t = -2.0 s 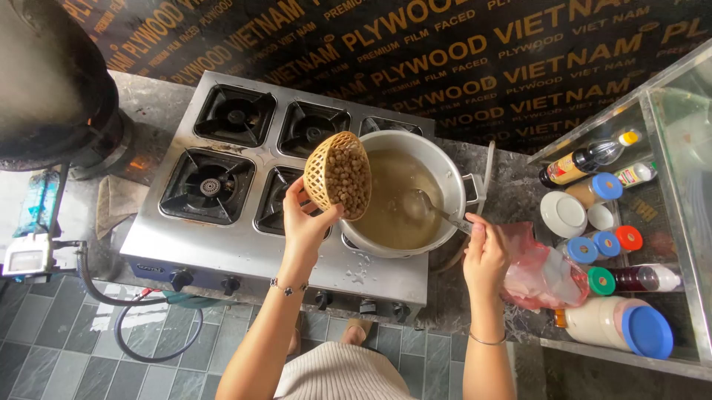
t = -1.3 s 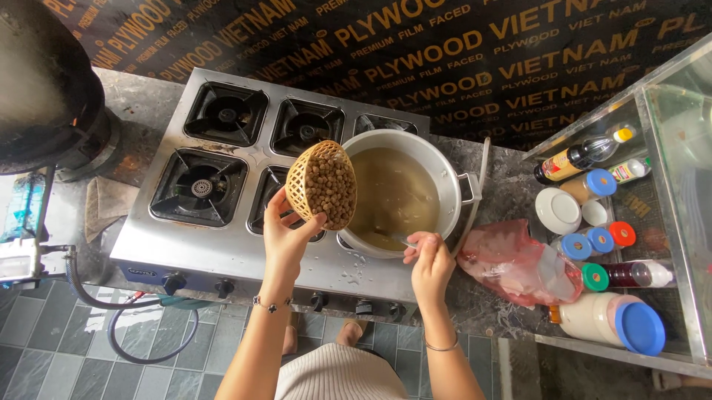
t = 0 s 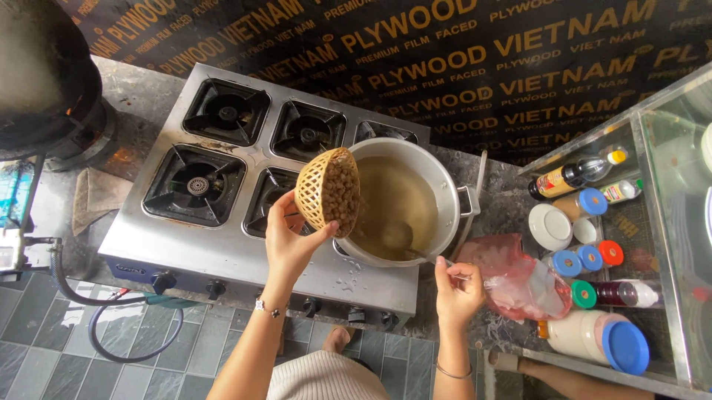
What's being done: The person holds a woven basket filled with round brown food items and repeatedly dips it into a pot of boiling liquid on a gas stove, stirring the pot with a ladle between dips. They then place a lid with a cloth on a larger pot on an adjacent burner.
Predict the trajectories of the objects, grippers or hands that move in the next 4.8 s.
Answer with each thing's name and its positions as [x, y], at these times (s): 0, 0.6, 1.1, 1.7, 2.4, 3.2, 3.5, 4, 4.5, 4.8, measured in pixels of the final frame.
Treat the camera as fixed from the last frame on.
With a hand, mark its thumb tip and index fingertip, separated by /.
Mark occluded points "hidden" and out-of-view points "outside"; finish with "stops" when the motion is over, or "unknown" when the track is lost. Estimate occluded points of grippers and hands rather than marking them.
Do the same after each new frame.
woven basket of round brown food: [328, 192] [321, 196] [320, 197] [327, 199] [330, 186] [298, 183] [295, 187] [294, 187] [298, 196] [303, 200]
metal ladle: [423, 254] [414, 252] [418, 263] [396, 221] [402, 250] [421, 238] [393, 245] [436, 211] [424, 240] [394, 240]
left hand: [335, 224]/[296, 192] [324, 231]/[287, 201] [317, 229]/[284, 200] [333, 231]/[296, 195] [336, 221]/[298, 188] [298, 223]/[266, 193] [295, 226]/[263, 197] [294, 226]/[262, 198] [296, 235]/[265, 204] [298, 238]/[270, 207]
right hand: [442, 261]/[451, 271] [445, 274]/[449, 261] [437, 296]/[439, 281] [410, 237]/[412, 227] [441, 250]/[430, 248] [432, 255]/[430, 245] [422, 254]/[413, 248] [458, 253]/[457, 239] [425, 261]/[426, 249] [404, 262]/[403, 250]

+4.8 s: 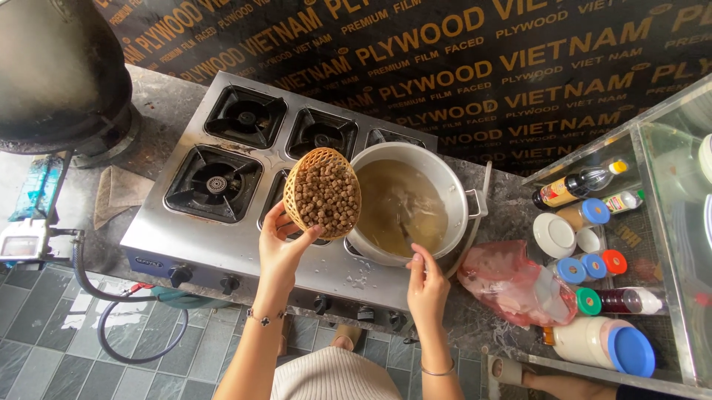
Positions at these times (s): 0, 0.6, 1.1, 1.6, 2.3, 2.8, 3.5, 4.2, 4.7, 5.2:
woven basket of round brown food: [323, 193] [315, 192] [312, 194] [312, 196] [311, 185] [309, 186] [311, 190] [322, 190] [322, 188] [333, 189]
metal ladle: [406, 236] [451, 228] [448, 226] [422, 231] [451, 224] [442, 223] [421, 246] [442, 220] [407, 240] [443, 257]
left hand: [318, 229]/[291, 200] [312, 227]/[280, 201] [308, 230]/[277, 207] [308, 231]/[278, 207] [301, 220]/[276, 196] [298, 220]/[274, 196] [305, 223]/[278, 199] [315, 224]/[288, 198] [308, 220]/[291, 197] [316, 220]/[306, 197]
right hand: [416, 256]/[415, 246] [481, 271]/[478, 256] [455, 258]/[459, 246] [424, 248]/[428, 262] [502, 249]/[493, 255] [455, 248]/[458, 256] [465, 254]/[454, 262] [463, 243]/[464, 251] [417, 252]/[420, 263] [488, 287]/[482, 296]

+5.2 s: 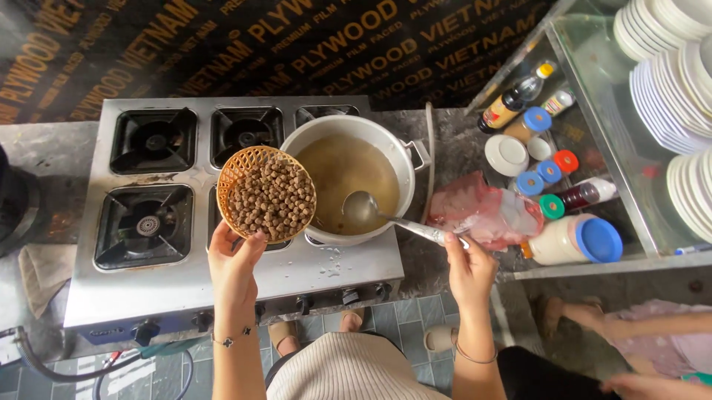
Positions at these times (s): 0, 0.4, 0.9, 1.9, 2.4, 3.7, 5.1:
woven basket of round brown food: [266, 194] [271, 193] [288, 188] [241, 195] [235, 215] [232, 249] [212, 242]
metal ladle: [400, 221] [408, 228] [374, 231] [354, 190] [393, 204] [362, 218] [393, 168]
left hand: [258, 233]/[241, 212] [264, 234]/[237, 209] [306, 224]/[261, 197] [241, 233]/[217, 220] [242, 255]/[207, 241] [235, 288]/[209, 272] [217, 282]/[190, 269]
right hand: [450, 236]/[449, 245] [465, 257]/[471, 258] [413, 235]/[425, 248] [376, 195]/[375, 183] [426, 203]/[424, 199] [390, 213]/[381, 210] [438, 188]/[431, 193]

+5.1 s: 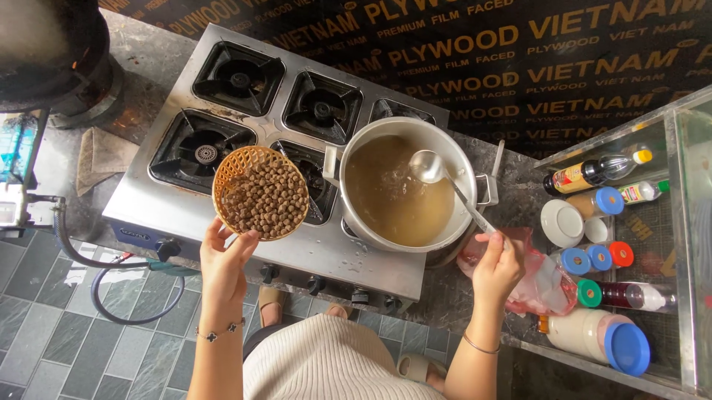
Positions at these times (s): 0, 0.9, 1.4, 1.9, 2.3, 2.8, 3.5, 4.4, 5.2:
woven basket of round brown food: [260, 193] [246, 198] [321, 182] [383, 167] [373, 151] [324, 156] [265, 182] [258, 196] [233, 199]
metal ladle: [457, 194] [438, 182] [430, 227] [447, 210] [432, 224] [422, 197] [428, 215] [462, 210] [414, 231]
left hand: [251, 232]/[231, 209] [240, 240]/[221, 219] [303, 227]/[283, 189] [377, 206]/[346, 163] [371, 194]/[336, 152] [305, 192]/[295, 172] [250, 220]/[242, 201] [245, 235]/[236, 216] [220, 240]/[209, 220]
right hand: [496, 233]/[485, 234] [452, 206]/[453, 200] [456, 257]/[452, 257] [486, 241]/[477, 233] [470, 235]/[465, 235] [429, 210]/[428, 198] [450, 238]/[447, 227] [484, 243]/[481, 230] [479, 242]/[467, 235]

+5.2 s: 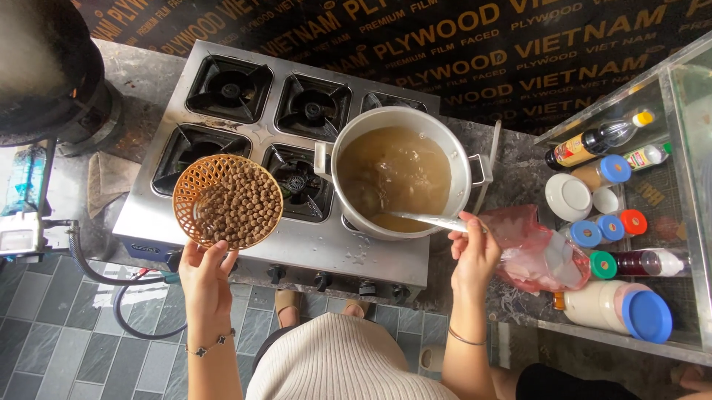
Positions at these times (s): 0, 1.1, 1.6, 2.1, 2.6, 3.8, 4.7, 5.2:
woven basket of round brown food: [228, 202] [281, 230] [286, 226] [286, 226] [286, 226] [282, 232] [322, 167] [359, 124]
metal ladle: [409, 217] [431, 207] [411, 220] [413, 220] [433, 209] [438, 213] [425, 214] [421, 180]
left hand: [220, 243]/[209, 225] [273, 253]/[275, 251] [349, 193]/[351, 182] [349, 180]/[347, 171] [214, 281]/[188, 263] [260, 261]/[251, 238] [298, 203]/[288, 167] [339, 164]/[318, 129]
right hand: [475, 221]/[462, 215] [468, 255]/[461, 248] [434, 287]/[437, 286] [436, 284]/[438, 279] [454, 253]/[454, 245] [455, 213]/[449, 215] [439, 216]/[431, 216] [431, 196]/[434, 199]

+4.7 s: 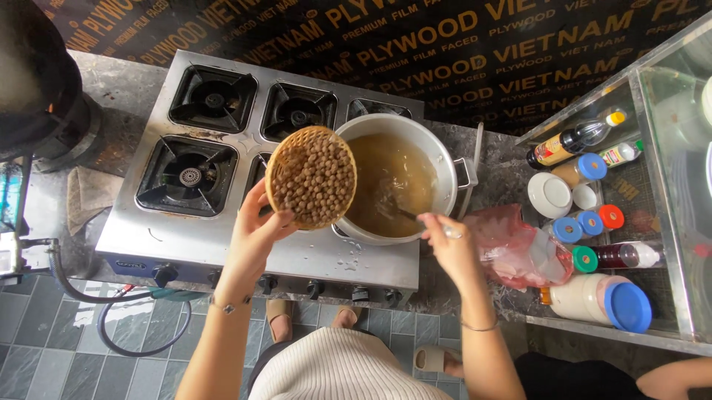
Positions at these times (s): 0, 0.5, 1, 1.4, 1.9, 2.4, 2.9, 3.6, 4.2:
woven basket of round brown food: [311, 178] [346, 134] [339, 134] [329, 136] [293, 140] [276, 154] [236, 173] [257, 180] [267, 185]
metal ladle: [414, 217] [408, 184] [396, 203] [435, 201] [396, 184] [436, 214] [400, 172] [386, 191] [425, 217]
left hand: [287, 213]/[276, 177] [327, 171]/[305, 138] [323, 175]/[296, 145] [314, 175]/[287, 145] [279, 180]/[268, 155] [258, 197]/[255, 177] [233, 216]/[228, 196] [251, 219]/[242, 196] [260, 220]/[255, 199]
right hand: [427, 218]/[419, 218] [418, 199]/[421, 202] [399, 206]/[408, 213] [444, 211]/[456, 225] [402, 187]/[411, 200] [455, 227]/[464, 238] [415, 182]/[417, 174] [396, 195]/[392, 189] [448, 229]/[447, 225]

